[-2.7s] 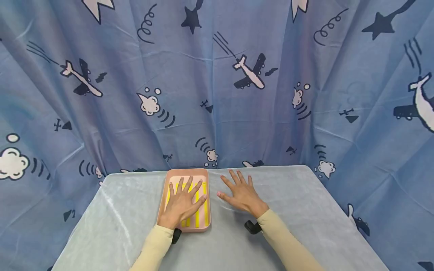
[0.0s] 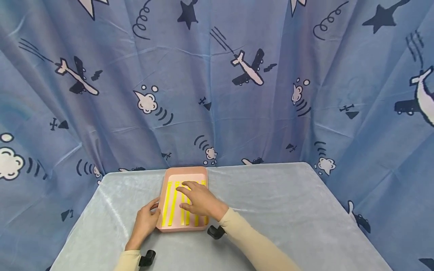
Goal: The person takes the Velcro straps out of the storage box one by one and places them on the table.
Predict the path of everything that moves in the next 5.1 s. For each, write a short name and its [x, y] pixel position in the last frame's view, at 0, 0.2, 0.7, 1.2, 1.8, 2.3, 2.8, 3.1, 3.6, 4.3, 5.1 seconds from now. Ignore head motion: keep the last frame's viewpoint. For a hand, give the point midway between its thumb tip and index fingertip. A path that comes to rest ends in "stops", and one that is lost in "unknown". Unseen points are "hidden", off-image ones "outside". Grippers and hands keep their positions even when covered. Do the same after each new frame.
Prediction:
yellow Velcro strap: [166, 203] [166, 203] [166, 203] [166, 203] [166, 203] [166, 203] [167, 202] [168, 202] [167, 203] [170, 195] [171, 188]
right hand: [186, 196] [183, 195] [175, 194] [174, 196] [173, 200] [174, 204] [176, 204] [176, 204] [174, 203] [179, 194] [180, 187]

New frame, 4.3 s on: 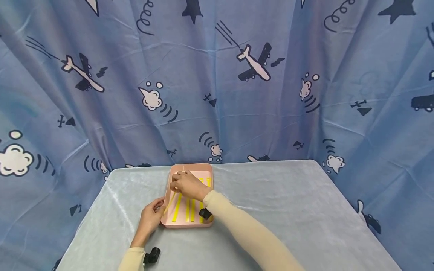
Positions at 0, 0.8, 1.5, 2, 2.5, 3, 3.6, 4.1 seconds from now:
yellow Velcro strap: [174, 193] [175, 187] [182, 182] [189, 182] [199, 182] [208, 183] [218, 188] [219, 192]
right hand: [184, 191] [185, 185] [191, 181] [198, 179] [208, 177] [218, 178] [227, 181] [228, 186]

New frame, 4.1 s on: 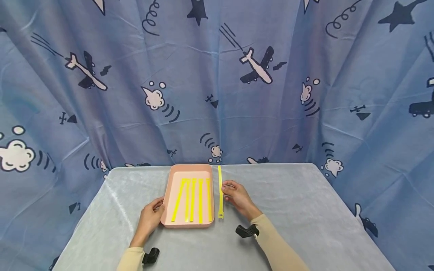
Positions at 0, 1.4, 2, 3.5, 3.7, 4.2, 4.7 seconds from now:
right hand: [229, 186] [229, 190] [230, 188] [208, 181] [203, 182] [192, 184] [185, 187]

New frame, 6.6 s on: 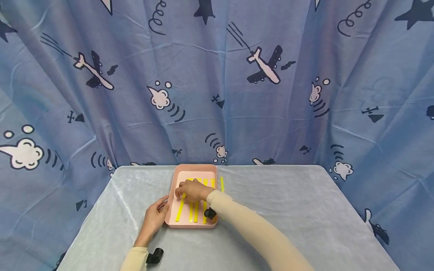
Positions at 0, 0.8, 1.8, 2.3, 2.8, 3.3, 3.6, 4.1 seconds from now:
yellow Velcro strap: [182, 200] [182, 200] [181, 197] [177, 192] [183, 187] [191, 184] [197, 183] [205, 186]
right hand: [189, 200] [191, 200] [186, 195] [187, 191] [191, 188] [198, 185] [204, 181] [212, 181]

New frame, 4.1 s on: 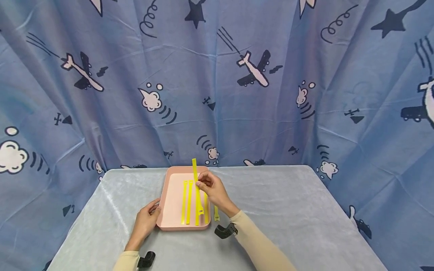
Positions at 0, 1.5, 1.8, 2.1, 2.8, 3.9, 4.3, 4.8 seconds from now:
yellow Velcro strap: [197, 187] [222, 189] [224, 192] [226, 194] [228, 195] [228, 201] stops
right hand: [204, 181] [229, 186] [231, 187] [233, 188] [233, 191] [233, 191] [231, 189] [226, 186]

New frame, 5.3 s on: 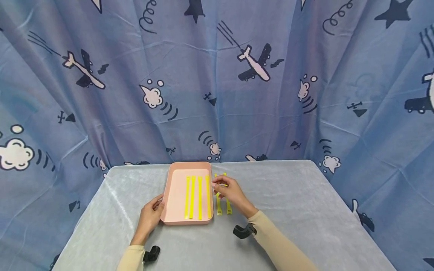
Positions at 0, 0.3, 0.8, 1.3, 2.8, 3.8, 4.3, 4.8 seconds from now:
right hand: [219, 183] [213, 184] [203, 184] [195, 187] [192, 198] [195, 203] [193, 201] [191, 194]

